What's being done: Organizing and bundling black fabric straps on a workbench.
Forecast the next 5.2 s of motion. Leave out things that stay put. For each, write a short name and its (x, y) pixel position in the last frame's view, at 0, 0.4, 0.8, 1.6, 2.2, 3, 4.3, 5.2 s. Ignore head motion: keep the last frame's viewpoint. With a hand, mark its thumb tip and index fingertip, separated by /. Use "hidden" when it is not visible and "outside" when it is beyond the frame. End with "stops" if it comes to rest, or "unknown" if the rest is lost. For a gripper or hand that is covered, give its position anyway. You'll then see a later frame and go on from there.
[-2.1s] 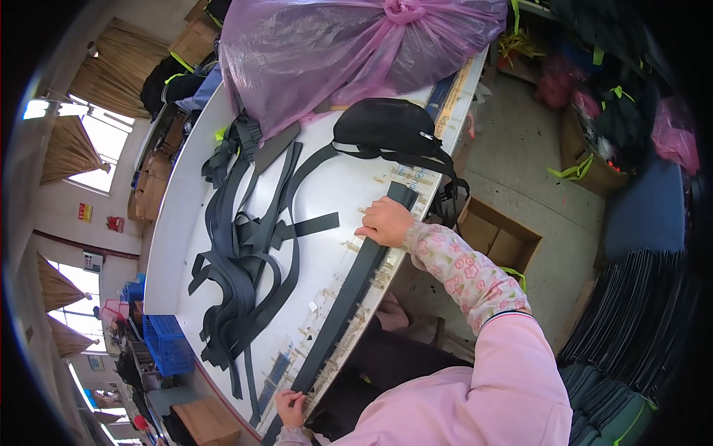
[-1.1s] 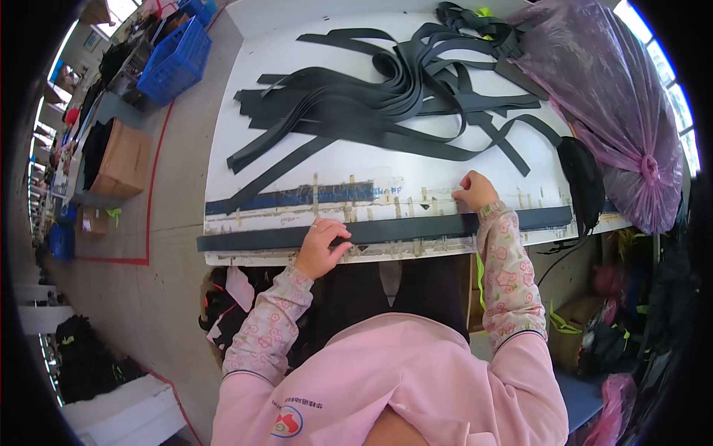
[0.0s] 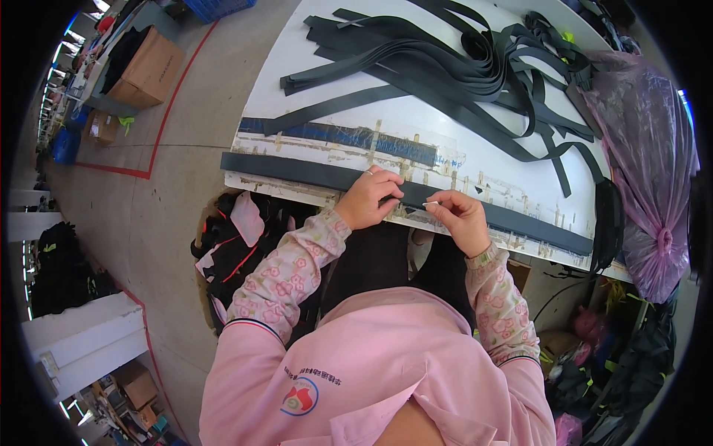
stack of dark fabric straps: (412, 194) (409, 192) (406, 189) (412, 194) (446, 203) (451, 204) (431, 198) (436, 199)
small white chalk piece: (428, 204) (419, 198) (407, 200) (440, 206) (495, 224) (500, 222) (485, 215) (486, 221)
left hand: (395, 203)/(398, 198) (395, 203)/(397, 198) (394, 202)/(395, 198) (396, 203)/(397, 198) (389, 202)/(387, 197) (387, 201)/(387, 196) (393, 198)/(392, 184) (389, 200)/(386, 183)
right hand: (432, 210)/(431, 203) (422, 202)/(421, 195) (411, 203)/(414, 194) (445, 209)/(447, 204) (501, 227)/(502, 222) (499, 226)/(500, 221) (486, 216)/(487, 213) (489, 226)/(488, 219)

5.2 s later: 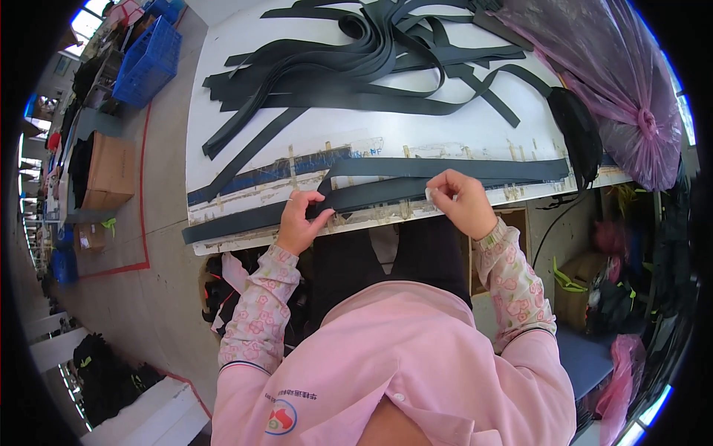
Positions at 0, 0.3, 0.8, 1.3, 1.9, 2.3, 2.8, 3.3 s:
stack of dark fabric straps: (374, 192) (350, 194) (347, 184) (374, 189) (384, 186) (373, 185) (348, 179) (353, 186)
small white chalk piece: (429, 193) (361, 203) (342, 212) (442, 187) (439, 197) (400, 221) (344, 210) (380, 197)
right hand: (434, 197)/(431, 190) (368, 208)/(364, 198) (345, 211)/(346, 208) (445, 188)/(445, 185) (444, 195)/(443, 193) (408, 220)/(404, 211) (348, 209)/(347, 205) (384, 195)/(383, 192)

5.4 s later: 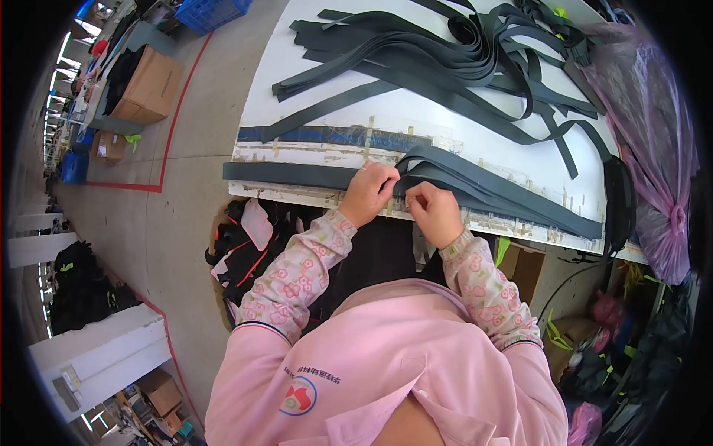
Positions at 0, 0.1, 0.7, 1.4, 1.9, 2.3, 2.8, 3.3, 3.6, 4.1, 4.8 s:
stack of dark fabric straps: (419, 172) (422, 178) (444, 183) (439, 180) (418, 169) (420, 170) (443, 181) (445, 182) (440, 179) (418, 163) (434, 174)
small white chalk piece: (408, 201) (451, 202) (494, 215) (435, 235) (404, 196) (415, 199) (497, 210) (492, 215) (462, 209) (403, 198) (495, 205)
left hand: (394, 183)/(396, 175) (393, 186)/(402, 183) (395, 201)/(398, 182) (394, 191)/(400, 181) (395, 184)/(397, 173) (395, 185)/(402, 178) (394, 196)/(403, 182) (394, 196)/(402, 181) (393, 193)/(402, 181) (394, 187)/(400, 177) (390, 192)/(405, 184)
right hand: (412, 200)/(412, 196) (454, 202)/(454, 198) (500, 215)/(499, 212) (444, 228)/(441, 216) (408, 196)/(408, 192) (422, 199)/(422, 194) (503, 213)/(503, 210) (499, 213)/(499, 210) (478, 221)/(476, 213) (408, 198)/(407, 194) (498, 205)/(497, 203)

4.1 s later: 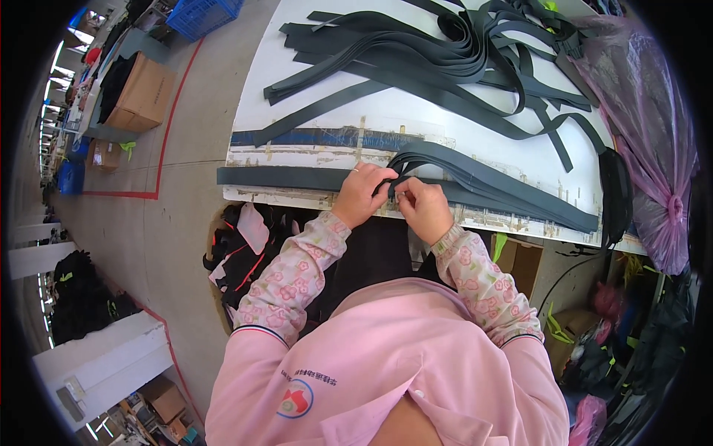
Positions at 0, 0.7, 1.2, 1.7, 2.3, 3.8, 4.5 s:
stack of dark fabric straps: (412, 162) (428, 172) (440, 177) (433, 174) (414, 163) (438, 176) (416, 159)
small white chalk piece: (398, 197) (491, 201) (488, 212) (439, 228) (397, 197) (496, 204) (400, 195)
right hand: (402, 197)/(402, 193) (493, 201)/(492, 199) (494, 210)/(494, 209) (447, 224)/(443, 208) (401, 196)/(403, 192) (498, 205)/(498, 202) (403, 195)/(403, 190)

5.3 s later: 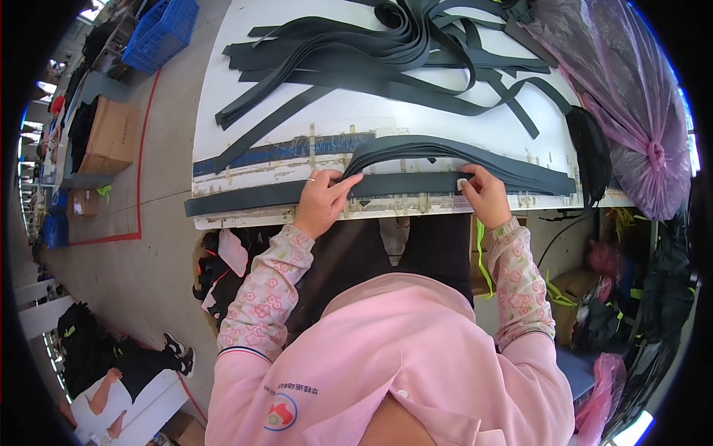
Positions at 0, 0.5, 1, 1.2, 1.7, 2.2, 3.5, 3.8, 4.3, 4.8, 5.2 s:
stack of dark fabric straps: (392, 156) (398, 161) (378, 163) (372, 160) (372, 161) (395, 167) (408, 166) (382, 161) (373, 160) (395, 163) (397, 164)
small white chalk piece: (461, 183) (456, 192) (392, 214) (365, 194) (361, 202) (458, 191) hidden (364, 196) (363, 201) (458, 193) (456, 195)
right hand: (462, 185)/(462, 172) (462, 192)/(461, 187) (397, 214)/(391, 200) (370, 191)/(369, 181) (367, 198)/(366, 195) (463, 190)/(463, 188) (366, 187)/(366, 179) (368, 196)/(369, 193) (369, 197)/(368, 194) (463, 192)/(464, 190) (461, 192)/(461, 189)

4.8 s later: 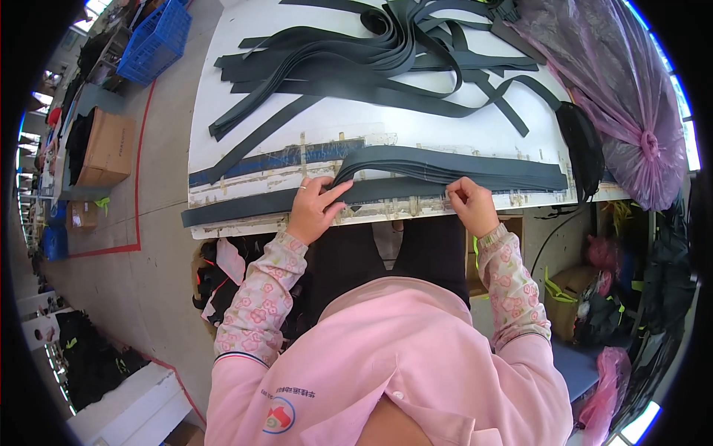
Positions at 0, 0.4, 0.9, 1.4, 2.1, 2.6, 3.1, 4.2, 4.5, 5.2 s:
stack of dark fabric straps: (385, 167) (387, 169) (377, 168) (362, 163) (381, 170) (388, 171) (394, 169) (365, 164) (365, 164) (386, 167)
small white chalk piece: (449, 194) (447, 196) (398, 230) (351, 202) (449, 191) (446, 196) (441, 199) (350, 205) (350, 204) (447, 194)
right hand: (454, 193)/(455, 191) (452, 194)/(452, 191) (403, 224)/(393, 208) (354, 202)/(354, 198) (452, 189)/(452, 188) (450, 193)/(451, 190) (442, 199)/(439, 196) (353, 201)/(355, 199) (353, 201)/(354, 200) (453, 193)/(454, 191)

